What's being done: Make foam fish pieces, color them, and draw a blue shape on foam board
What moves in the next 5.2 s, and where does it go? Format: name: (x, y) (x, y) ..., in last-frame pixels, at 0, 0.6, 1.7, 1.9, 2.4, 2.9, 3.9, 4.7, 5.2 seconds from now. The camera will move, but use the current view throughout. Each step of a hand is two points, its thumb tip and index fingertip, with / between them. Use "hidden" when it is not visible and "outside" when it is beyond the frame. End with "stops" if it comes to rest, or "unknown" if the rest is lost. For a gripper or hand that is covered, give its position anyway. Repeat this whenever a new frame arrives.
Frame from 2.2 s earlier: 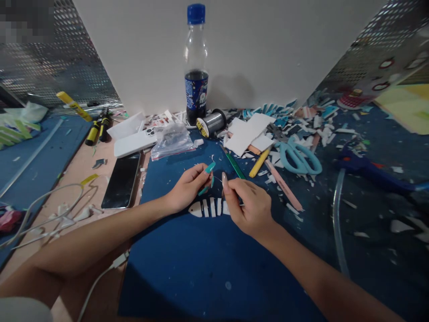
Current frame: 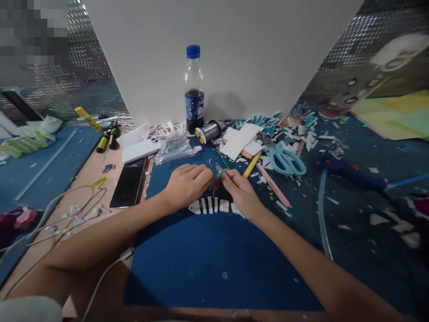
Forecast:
thin beaded wire: (217, 180) (241, 188) (224, 181) (220, 180) (218, 181) (217, 182) (221, 182) (235, 189) (232, 182)
left hand: (212, 176)/(206, 183) (227, 182)/(223, 181) (217, 175)/(209, 186) (217, 174)/(210, 185) (216, 174)/(211, 185) (217, 175)/(211, 186) (210, 166)/(200, 178) (201, 175)/(195, 176) (188, 164)/(187, 164)
right hand: (220, 173)/(218, 189) (249, 154)/(247, 171) (230, 174)/(232, 188) (226, 179)/(228, 190) (221, 179)/(223, 188) (220, 181)/(223, 190) (224, 178)/(223, 194) (233, 166)/(228, 176) (241, 160)/(236, 167)

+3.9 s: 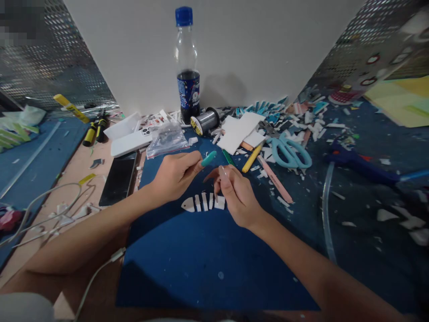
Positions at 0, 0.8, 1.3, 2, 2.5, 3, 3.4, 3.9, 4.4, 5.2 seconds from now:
thin beaded wire: (217, 179) (233, 187) (230, 179) (235, 183) (233, 182) (228, 182) (228, 182) (225, 182) (214, 179) (219, 178)
left hand: (204, 161)/(194, 174) (197, 169)/(190, 170) (182, 158)/(182, 158) (190, 168)/(191, 171) (197, 167)/(194, 169) (208, 165)/(203, 178) (203, 162)/(199, 173) (198, 155)/(197, 169) (202, 159)/(199, 174) (195, 168)/(188, 174)
right hand: (220, 175)/(220, 192) (232, 161)/(225, 171) (241, 154)/(234, 162) (238, 154)/(233, 163) (239, 151)/(234, 161) (226, 159)/(226, 162) (235, 149)/(237, 149) (222, 158)/(222, 165) (215, 172)/(215, 179) (220, 168)/(220, 175)

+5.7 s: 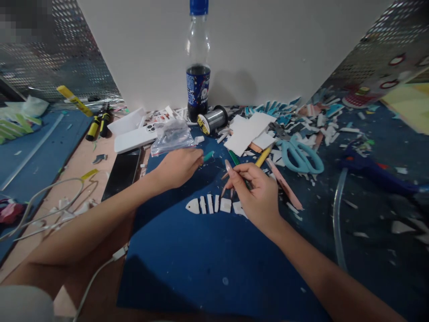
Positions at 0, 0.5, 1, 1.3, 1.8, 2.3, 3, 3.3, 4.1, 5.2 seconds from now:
thin beaded wire: (228, 182) (228, 181) (230, 181) (230, 180) (232, 177) (223, 176) (220, 174) stops
left hand: (201, 159)/(196, 166) (198, 169)/(197, 171) (198, 170)/(199, 169) (198, 172)/(201, 173) (213, 158)/(206, 173) (214, 162)/(207, 177) (212, 168)/(199, 178) (212, 169)/(199, 178) (212, 170)/(199, 180) (214, 174)/(200, 182)
right hand: (230, 171)/(228, 177) (230, 170)/(228, 177) (232, 169)/(230, 176) (230, 170)/(230, 177) (235, 169)/(233, 176) (227, 175)/(227, 181) (226, 174)/(225, 183) stops

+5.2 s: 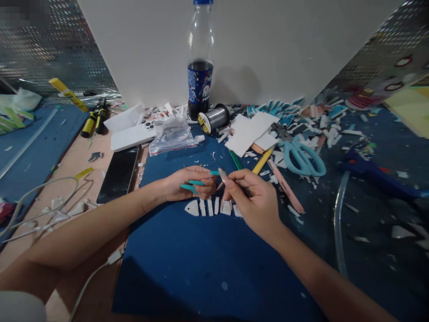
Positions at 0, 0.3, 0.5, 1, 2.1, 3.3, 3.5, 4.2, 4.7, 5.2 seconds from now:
left hand: (215, 175)/(200, 184) (217, 175)/(200, 184) (219, 175)/(200, 185) (218, 176)/(200, 185) (218, 177)/(202, 186) (215, 176)/(199, 184) (217, 176)/(199, 184) (218, 177)/(200, 185) (219, 179)/(202, 187) (219, 177)/(213, 186)

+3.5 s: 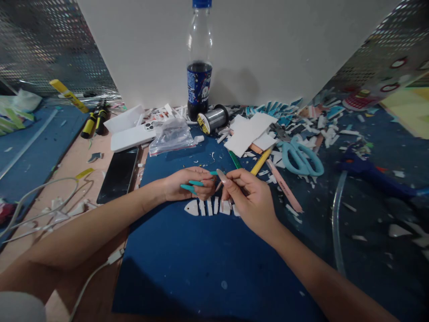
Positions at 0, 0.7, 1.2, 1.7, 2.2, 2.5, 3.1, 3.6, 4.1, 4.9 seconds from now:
thin beaded wire: (219, 179) (218, 179) (217, 180) (216, 180) (215, 181) (220, 177) (221, 180) (235, 189) (236, 187) (237, 183)
left hand: (216, 176)/(198, 184) (217, 177)/(200, 185) (218, 179)/(202, 186) (218, 177)/(213, 186) (215, 163)/(216, 189) (216, 164)/(207, 180) (215, 167)/(208, 179) (208, 169)/(203, 169) (207, 176)/(203, 175) (194, 135)/(193, 150)
right hand: (223, 178)/(223, 186) (223, 178)/(224, 187) (221, 179)/(222, 189) (220, 180)/(221, 191) (218, 180)/(218, 190) (225, 174)/(225, 185) (230, 173)/(224, 193) (234, 164)/(229, 178) (242, 158)/(236, 171) (240, 163)/(233, 179)

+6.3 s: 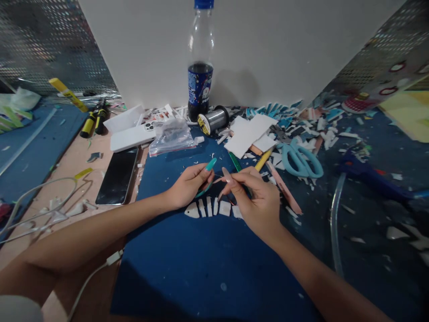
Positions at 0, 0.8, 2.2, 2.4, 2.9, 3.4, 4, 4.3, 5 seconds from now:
dark blue hot glue gun: (362, 170) (362, 170) (380, 174) outside (304, 163) (270, 172) (270, 174) (270, 174) (273, 173)
thin beaded wire: (220, 181) (218, 178) (213, 183) (207, 188) (210, 179) (215, 184) (228, 183) (228, 182) (217, 175)
left hand: (216, 165)/(208, 183) (217, 168)/(206, 181) (204, 169)/(198, 172) (203, 169)/(197, 168) (200, 153)/(195, 160) (214, 173)/(210, 175) (221, 170)/(217, 170) (217, 169)/(217, 169) (207, 158)/(205, 165)
right hand: (228, 178)/(220, 187) (225, 177)/(223, 193) (362, 174)/(377, 164) (404, 164)/(416, 170) (285, 162)/(276, 173) (253, 179)/(259, 197) (251, 181)/(261, 201) (252, 181)/(261, 201) (256, 178)/(263, 201)

